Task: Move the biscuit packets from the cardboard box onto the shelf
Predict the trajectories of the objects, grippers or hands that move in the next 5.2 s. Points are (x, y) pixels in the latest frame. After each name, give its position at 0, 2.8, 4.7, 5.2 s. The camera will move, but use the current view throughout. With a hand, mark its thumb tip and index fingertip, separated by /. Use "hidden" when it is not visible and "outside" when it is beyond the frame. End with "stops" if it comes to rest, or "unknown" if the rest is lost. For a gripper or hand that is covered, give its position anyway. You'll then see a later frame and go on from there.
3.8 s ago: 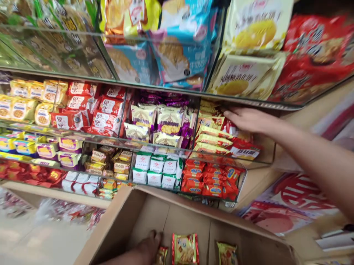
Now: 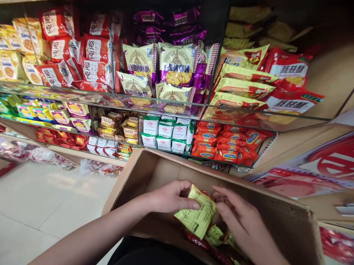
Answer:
yellow biscuit packet with red edges: (196, 211) (281, 114) hidden hidden
left hand: (201, 206)/(197, 198) (239, 106)/(231, 124) unknown
right hand: (221, 207)/(215, 194) (297, 144)/(299, 117) (272, 31)/(283, 19) (281, 26)/(273, 38)

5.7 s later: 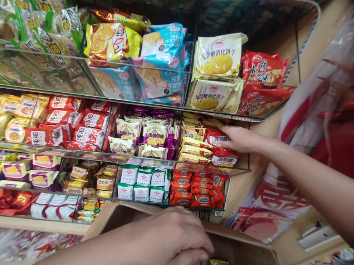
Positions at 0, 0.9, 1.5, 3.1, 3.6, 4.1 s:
yellow biscuit packet with red edges: (175, 258) (175, 258) (175, 258) (175, 258) (181, 263) (189, 249)
red biscuit packet with white label: (219, 139) (234, 141) (228, 137) (221, 142) stops
left hand: (205, 257)/(216, 256) (216, 153)/(216, 145) (213, 147)/(218, 123) (215, 164)/(220, 135) outside/(190, 259) (190, 229)/(185, 218)
right hand: (217, 143)/(218, 133) (237, 136)/(241, 132) (236, 133)/(231, 129) outside/(219, 264) unknown

